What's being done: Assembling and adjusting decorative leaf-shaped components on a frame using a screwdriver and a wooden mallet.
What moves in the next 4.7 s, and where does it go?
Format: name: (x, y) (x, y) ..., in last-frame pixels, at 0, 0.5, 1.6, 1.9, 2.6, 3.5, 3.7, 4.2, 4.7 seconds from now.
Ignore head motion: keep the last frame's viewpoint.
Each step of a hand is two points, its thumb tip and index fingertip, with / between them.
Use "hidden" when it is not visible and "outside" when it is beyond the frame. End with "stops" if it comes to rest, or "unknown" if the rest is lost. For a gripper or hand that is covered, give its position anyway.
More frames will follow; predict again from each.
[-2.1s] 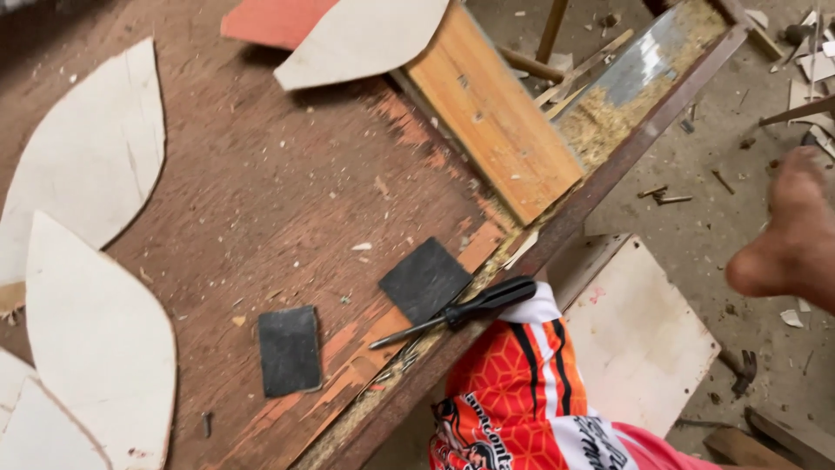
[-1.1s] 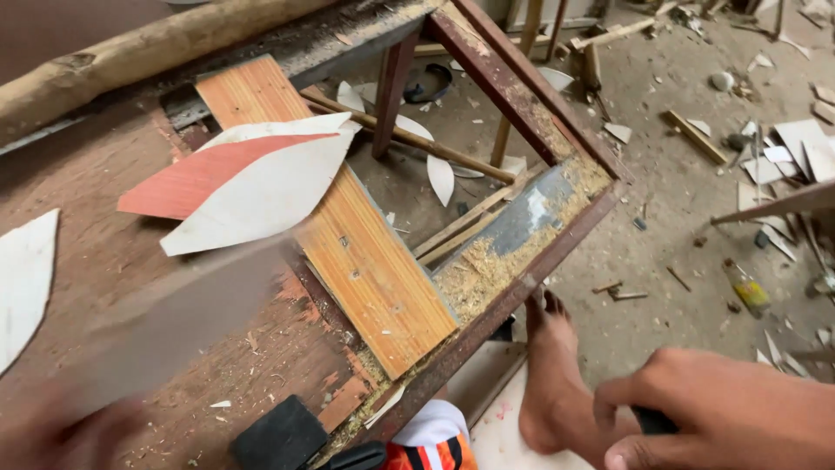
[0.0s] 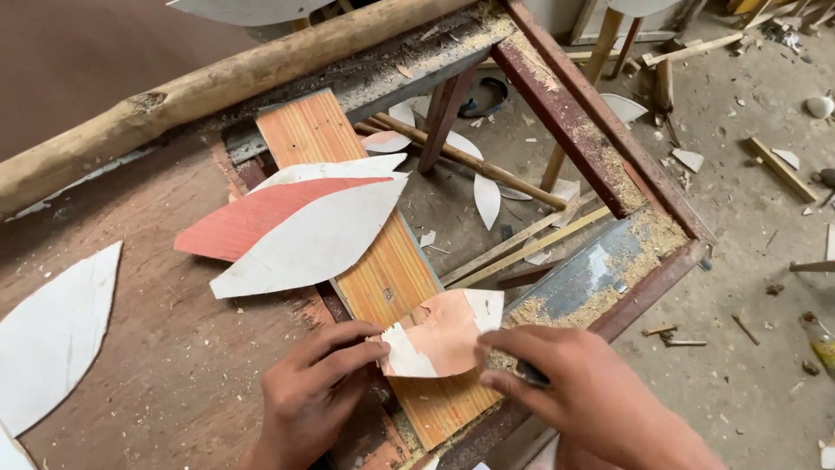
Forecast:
folded black sandpaper: (532, 372) (519, 385) (518, 385) (517, 388) (507, 397) stops
left hand: (370, 353)/(382, 349) (347, 356)/(362, 335) (367, 345)/(377, 342) (362, 338)/(369, 344) (333, 323)/(348, 319) (414, 381)/(386, 329) (414, 381)/(388, 327) (412, 385)/(392, 328) (415, 383)/(395, 345)

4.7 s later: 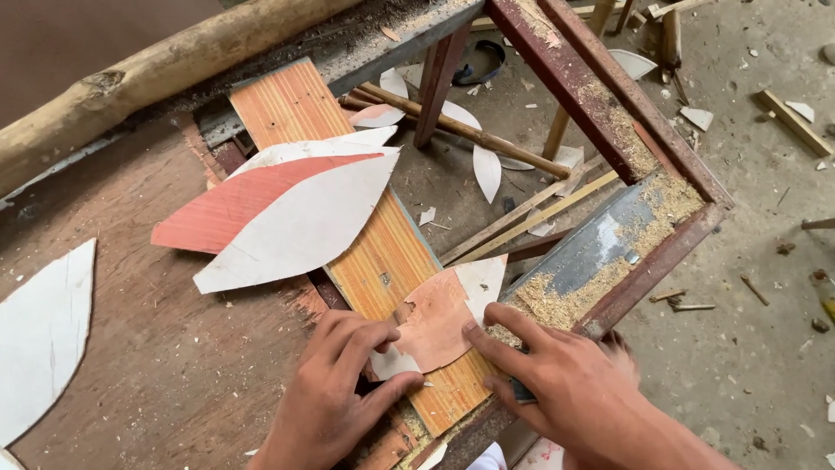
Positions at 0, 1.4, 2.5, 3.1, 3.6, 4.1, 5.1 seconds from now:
leaf-shaped plywood piece with peeling white veneer: (434, 321) (438, 318) (450, 311) (440, 317) (437, 318) (442, 318) (436, 331)
folded black sandpaper: (521, 386) (521, 390) (450, 351) (456, 347) (456, 346) (457, 348) (472, 375)
left hand: (419, 374)/(396, 336) (421, 373)/(391, 342) (376, 349)/(386, 325) (331, 326)/(301, 306) (377, 350)/(377, 316) (383, 340)/(376, 333) (402, 364)/(397, 317)
right hand: (495, 380)/(469, 332) (494, 378)/(471, 336) (420, 377)/(405, 333) (426, 372)/(412, 337) (425, 373)/(411, 334) (425, 372)/(412, 336) (430, 377)/(436, 305)

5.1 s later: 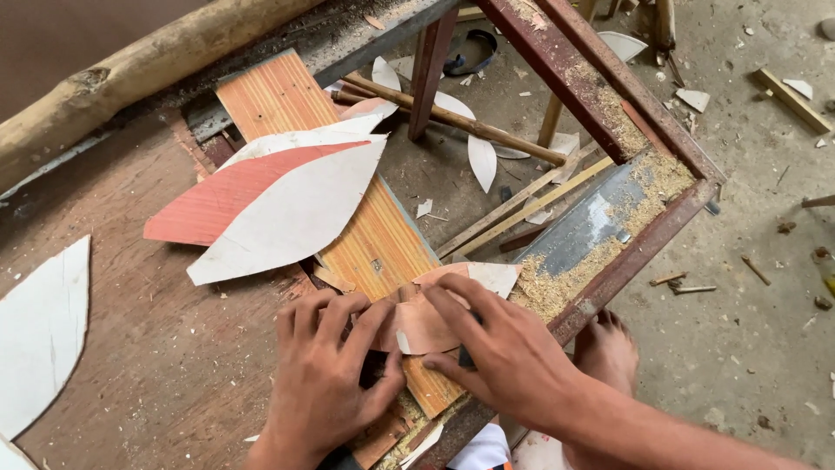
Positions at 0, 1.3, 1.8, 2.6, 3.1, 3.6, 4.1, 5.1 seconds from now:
leaf-shaped plywood piece with peeling white veneer: (428, 313) (428, 313) (444, 277) (507, 220) (437, 285) (424, 300) (406, 329) (402, 341)
folded black sandpaper: (466, 355) (461, 312) (513, 300) (572, 270) (517, 306) (524, 286) (517, 277) (534, 283)
left hand: (396, 347)/(389, 300) (403, 356)/(390, 312) (405, 347)/(374, 304) (381, 352)/(361, 284) (397, 370)/(374, 330) (367, 363)/(362, 343) (369, 379)/(351, 367) (389, 367)/(400, 331)
right hand: (424, 358)/(427, 288) (433, 366)/(418, 283) (467, 318)/(487, 238) (572, 237)/(554, 263) (498, 261)/(492, 296) (504, 272)/(493, 258) (489, 280)/(484, 263) (504, 279)/(495, 258)

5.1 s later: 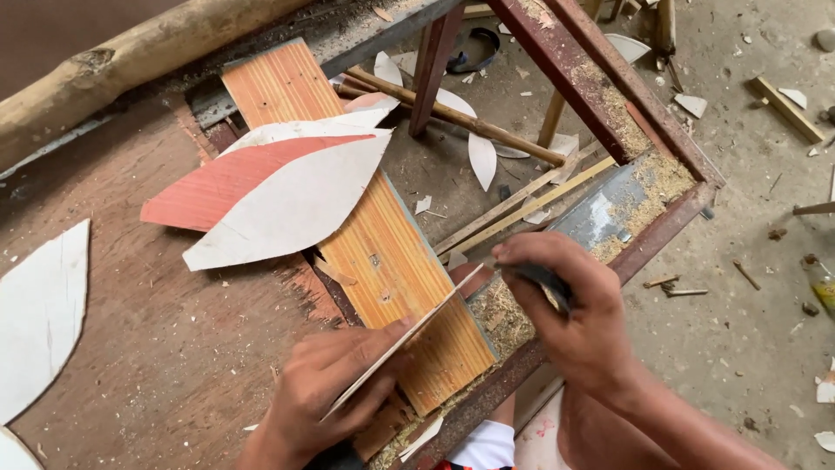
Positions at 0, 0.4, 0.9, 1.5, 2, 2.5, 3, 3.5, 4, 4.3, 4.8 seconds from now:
leaf-shaped plywood piece with peeling white veneer: (407, 337) (396, 364) (392, 373) (396, 371) (394, 369) (386, 381) (390, 376) (394, 360) (399, 348) stops
folded black sandpaper: (540, 282) (494, 325) (439, 325) (443, 322) (502, 320) (509, 315) (516, 311) (523, 306) (512, 307) (520, 315) hidden
left hand: (393, 362)/(405, 326) (395, 385)/(398, 335) (399, 388)/(402, 343) (401, 388)/(404, 341) (397, 388)/(402, 337) (397, 371)/(404, 335) (397, 383)/(406, 342) (386, 367)/(407, 333) (394, 367)/(397, 332) (399, 372)/(401, 333) (400, 376)/(400, 331)
right hand: (510, 277)/(502, 256) (468, 309)/(452, 296) (459, 331)/(435, 320) (460, 329)/(441, 320) (466, 297)/(449, 290) (434, 339)/(422, 334) (462, 304)/(446, 299) (486, 288)/(464, 268) (485, 287)/(460, 259) (488, 283)/(461, 266) (482, 286)/(449, 272)

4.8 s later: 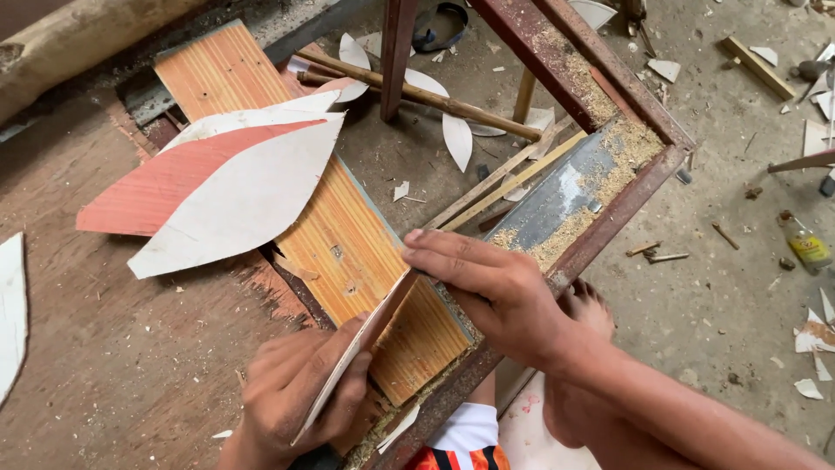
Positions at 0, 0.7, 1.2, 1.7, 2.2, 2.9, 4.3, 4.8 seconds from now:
leaf-shaped plywood piece with peeling white veneer: (363, 346) (360, 355) (370, 344) (319, 273) (282, 250) (260, 215) (232, 201) (232, 201)
folded black sandpaper: hidden hidden hidden hidden hidden (479, 304) (461, 315) (468, 309)
left hand: (361, 370)/(360, 324) (364, 359)/(366, 325) (373, 348)/(377, 319) (309, 316)/(295, 282) (244, 291)/(217, 240) (265, 279)/(183, 225) outside outside
right hand: (444, 269)/(407, 257) (437, 275)/(402, 258) (456, 267)/(414, 245) (448, 274)/(412, 252) (442, 296)/(406, 274) (461, 297)/(427, 280) (464, 321)/(440, 310) (464, 311)/(439, 303)

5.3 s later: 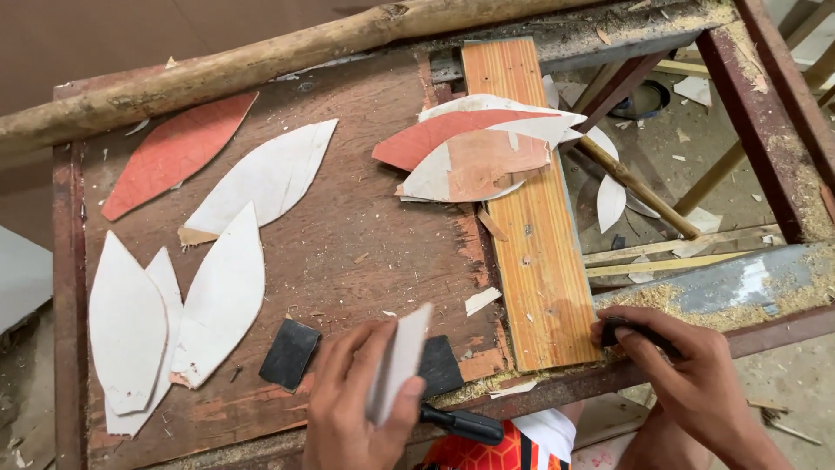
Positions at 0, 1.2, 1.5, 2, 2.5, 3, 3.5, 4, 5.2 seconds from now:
folded black sandpaper: (631, 334) (645, 343) (649, 343) (644, 347) (605, 342) (602, 307) (562, 298) (545, 350) hidden
white leaf-shaped plywood piece: (401, 366) (388, 379) (397, 374) (404, 376) (540, 403) (505, 379) (505, 365) (497, 382) (518, 380)
left hand: (413, 383)/(386, 323) (339, 324)/(409, 325) (369, 321)/(412, 319) (419, 366)/(441, 326) (539, 357)/(548, 380) (489, 428)/(510, 351) (500, 388)/(512, 329) (496, 393)/(522, 328) (508, 409)/(520, 343)
right hand: (626, 333)/(602, 319) (640, 342)/(611, 325) (642, 343)/(617, 326) (639, 347)/(612, 330) (598, 348)/(576, 330) (614, 326)/(591, 289) (570, 317)/(561, 277) (567, 357)/(537, 322) (594, 334)/(551, 314)

